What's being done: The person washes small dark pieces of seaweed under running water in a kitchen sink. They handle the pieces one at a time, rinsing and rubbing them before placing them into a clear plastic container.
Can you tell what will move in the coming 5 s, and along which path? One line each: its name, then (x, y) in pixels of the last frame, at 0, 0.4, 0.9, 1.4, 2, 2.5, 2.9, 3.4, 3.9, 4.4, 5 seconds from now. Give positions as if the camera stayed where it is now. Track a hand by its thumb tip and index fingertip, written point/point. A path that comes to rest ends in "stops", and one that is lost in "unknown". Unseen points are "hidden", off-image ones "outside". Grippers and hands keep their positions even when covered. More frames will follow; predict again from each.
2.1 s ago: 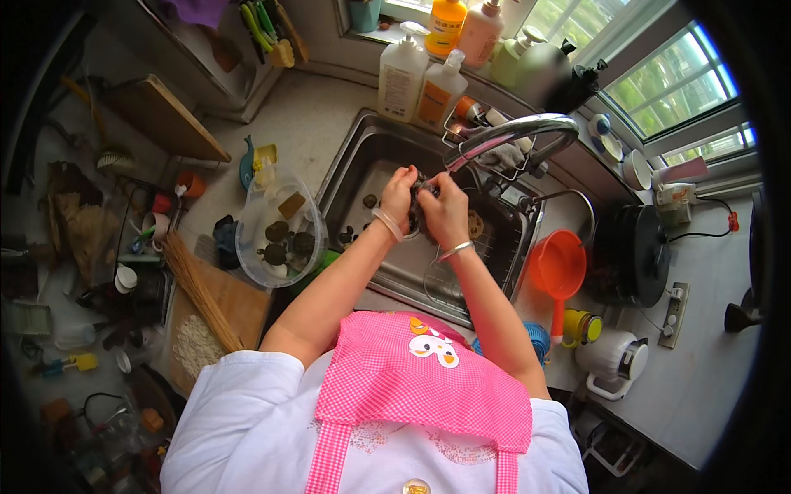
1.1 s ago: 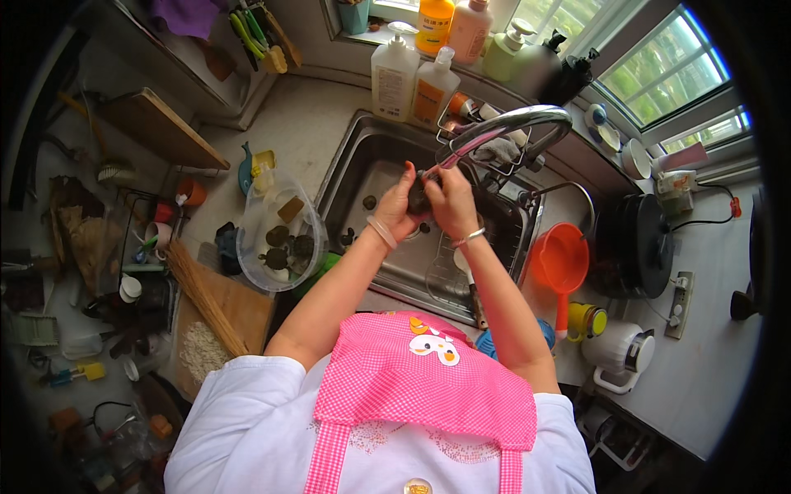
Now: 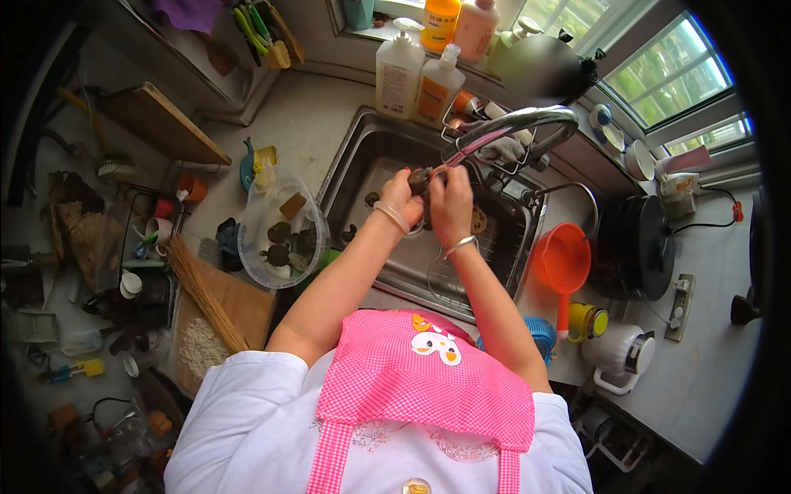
steel wool scrubber: (434, 180) (447, 178) (444, 189) (427, 192) (445, 177) (463, 191) (466, 209) (462, 240) (455, 255) (445, 279) (444, 275)
dark olive rounded piece: (418, 182) (434, 188) (432, 189) (420, 180) (428, 195) (440, 162) (450, 161) (271, 192) (273, 202) (275, 213) (275, 213)
left hand: (404, 167)/(418, 169) (426, 169)/(429, 169) (427, 171)/(431, 176) (411, 162)/(417, 171) (420, 179)/(423, 189) (457, 167)/(454, 159) (469, 174)/(460, 156) (280, 194)/(267, 190) (345, 190)/(337, 187) (403, 230)/(409, 223) (400, 228)/(408, 220)
right hand: (435, 180)/(439, 175) (448, 172)/(452, 168) (448, 172)/(447, 174) (428, 188)/(434, 182) (447, 169)/(451, 167) (475, 174)/(474, 173) (475, 196)/(473, 194) (471, 217)/(470, 217) (465, 237)/(463, 235) (452, 266)/(451, 267) (452, 262)/(451, 262)

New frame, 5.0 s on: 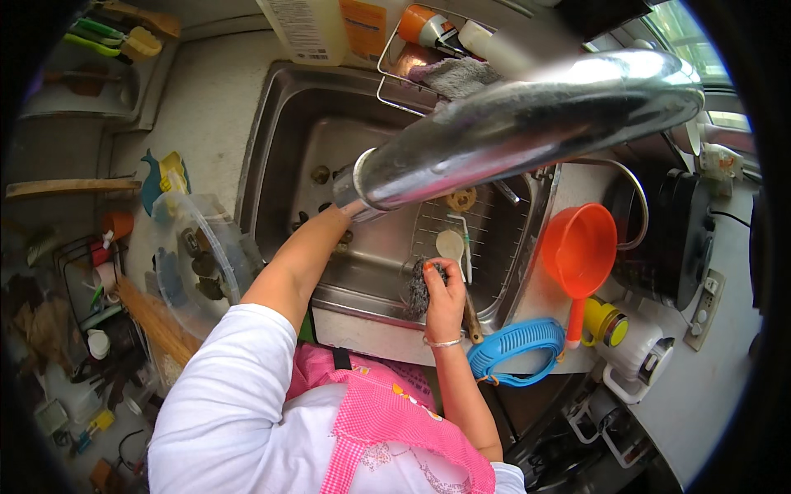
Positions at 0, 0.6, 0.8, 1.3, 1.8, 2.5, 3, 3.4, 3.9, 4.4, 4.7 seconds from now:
steel wool scrubber: (419, 288) (422, 289) (432, 262) hidden hidden hidden hidden hidden hidden hidden (370, 194)
handful of small black pieces: hidden (364, 201) (374, 189) (358, 188) (383, 188) (371, 199) (370, 194) (349, 196) (363, 195) (377, 207) (358, 189)
left hand: (363, 205)/(373, 190) (361, 203)/(363, 189) (373, 188)/(381, 180) (349, 171)/(363, 166) (369, 162)/(378, 152) (368, 179)/(375, 158) (357, 159)/(367, 142) (343, 158)/(358, 156) (349, 154)/(374, 155) (360, 171)/(390, 166) (351, 169)/(364, 161)
right hand: (428, 268)/(427, 266) (430, 269)/(429, 267) (442, 234)/(440, 230) (346, 209)/(352, 197) (407, 149)/(415, 140) (383, 159)/(394, 147) (399, 145)/(408, 143) (349, 199)/(356, 193) (355, 171)/(362, 160) (393, 141)/(404, 134) (368, 182)/(379, 174)

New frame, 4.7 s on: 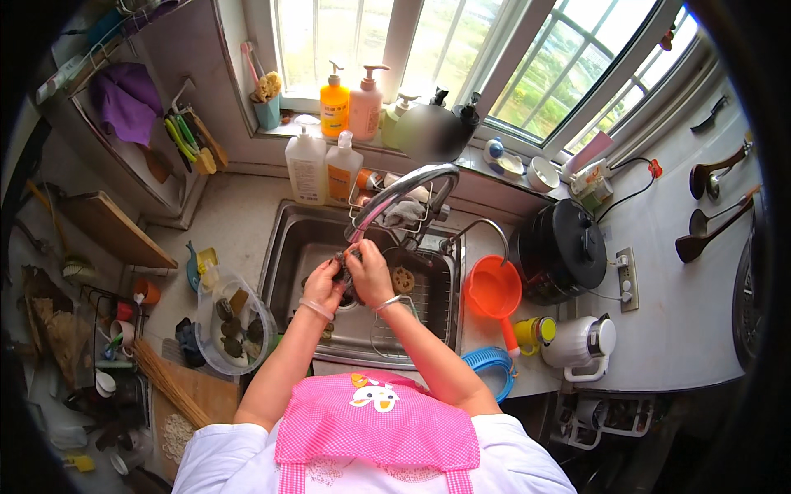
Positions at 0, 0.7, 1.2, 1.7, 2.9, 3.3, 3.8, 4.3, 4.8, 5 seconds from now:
handful of small black pieces: (341, 269) (354, 271) (346, 272) (345, 268) (345, 264) (352, 262) (344, 264) (345, 264) (351, 263) (350, 255)
left hand: (337, 257)/(343, 253) (349, 257)/(344, 257) (341, 254)/(349, 251) (338, 254)/(350, 244) (333, 248)/(346, 247) (341, 246)/(354, 242) (340, 242)/(357, 244) (339, 248)/(348, 238) (344, 242)/(348, 241) (349, 250)/(357, 246)
right hand: (348, 255)/(353, 251) (365, 237)/(370, 232) (349, 252)/(355, 247) (354, 253)/(358, 249) (367, 239)/(371, 237) (359, 241)/(365, 238) (344, 260)/(348, 254) (357, 254)/(361, 250) (357, 246)/(363, 242) (352, 254)/(357, 252)

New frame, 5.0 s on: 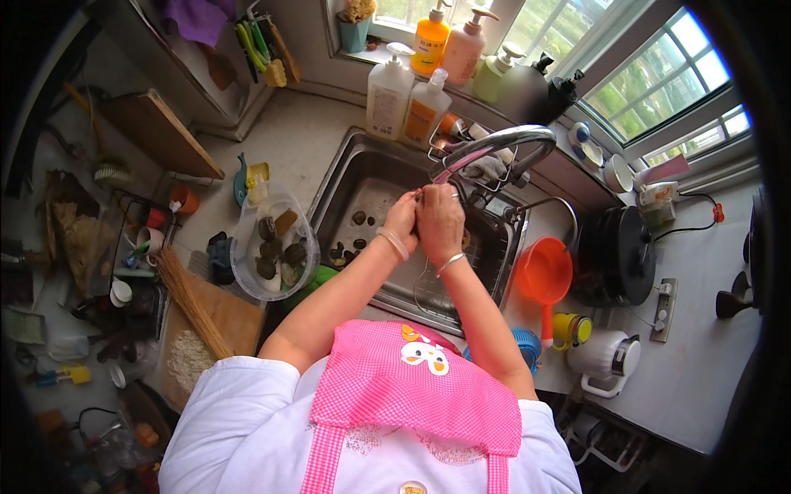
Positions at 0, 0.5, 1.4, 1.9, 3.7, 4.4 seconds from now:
steel wool scrubber: (428, 201) (436, 202) (448, 206) hidden (439, 283) (430, 296)
handful of small black pieces: (418, 198) (414, 205) (436, 206) (433, 209) hidden hidden
left hand: (418, 193)/(427, 191) (424, 196)/(418, 184) (441, 192)/(446, 184) (435, 191)/(436, 182) (364, 226)/(366, 216) (389, 296)/(386, 287)
right hand: (423, 197)/(429, 196) (443, 184)/(447, 183) (456, 191)/(459, 189) (447, 183)/(450, 182) (447, 265)/(446, 265) (435, 281)/(436, 282)

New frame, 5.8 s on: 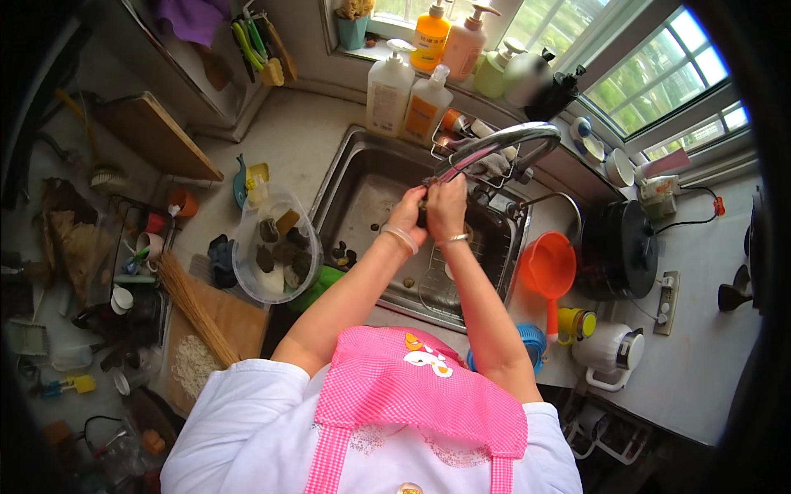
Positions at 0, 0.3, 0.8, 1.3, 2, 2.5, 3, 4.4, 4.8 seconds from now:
steel wool scrubber: (431, 186) (434, 190) (437, 195) (423, 193) (423, 189) (424, 193) (422, 191) (415, 201) (413, 199)
handful of olive-brown and dark pieces: (423, 210) (423, 215) (412, 207) (414, 205) (410, 202) (414, 201) (403, 190) (404, 192) (398, 182)
left hand: (419, 187)/(425, 185) (423, 191)/(432, 189) (407, 187)/(416, 186) (411, 188)/(414, 186) (407, 181)/(412, 178) (407, 181)/(409, 179) (397, 175)/(400, 169) (410, 180)/(407, 176) (414, 177)/(411, 171)
right hand: (432, 186)/(435, 183) (432, 183)/(438, 181) (447, 174)/(445, 171) (425, 188)/(430, 184) (429, 181)/(435, 176) (430, 186)/(433, 181) (427, 181)/(434, 177) (419, 195)/(424, 190) (415, 197)/(420, 191)

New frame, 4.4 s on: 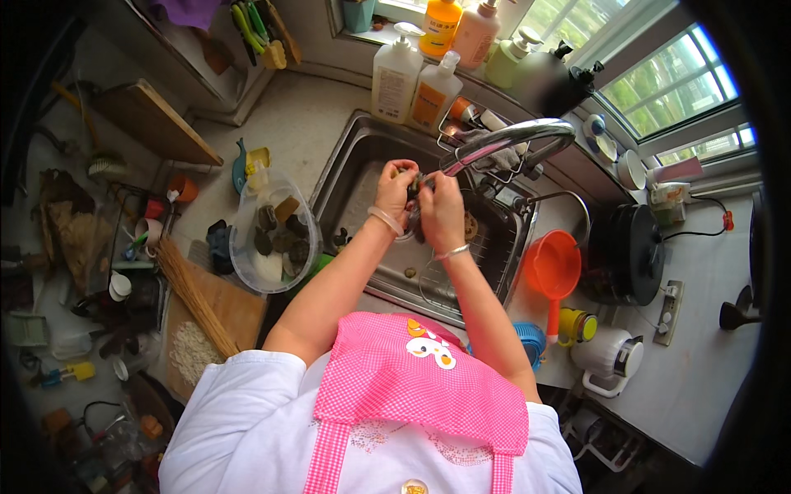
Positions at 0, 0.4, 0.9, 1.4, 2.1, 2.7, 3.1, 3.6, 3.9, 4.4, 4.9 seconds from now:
steel wool scrubber: (421, 194) (420, 191) (430, 179) (421, 193) (421, 201) (427, 192) (431, 199) (448, 184) (441, 187) (429, 194) (445, 185)
handful of olive-brown and dark pieces: (410, 183) (405, 172) (406, 181) (402, 172) (407, 177) (412, 173) (423, 181) (432, 199) (426, 196) (420, 180) (426, 189)
left hand: (417, 171)/(414, 166) (421, 168)/(418, 161) (416, 178)/(415, 170) (409, 166)/(405, 158) (412, 165)/(407, 157) (417, 160)/(413, 153) (416, 158)/(418, 159) (429, 173)/(430, 180) (426, 169)/(429, 175) (419, 159)/(420, 168) (423, 162)/(424, 177)

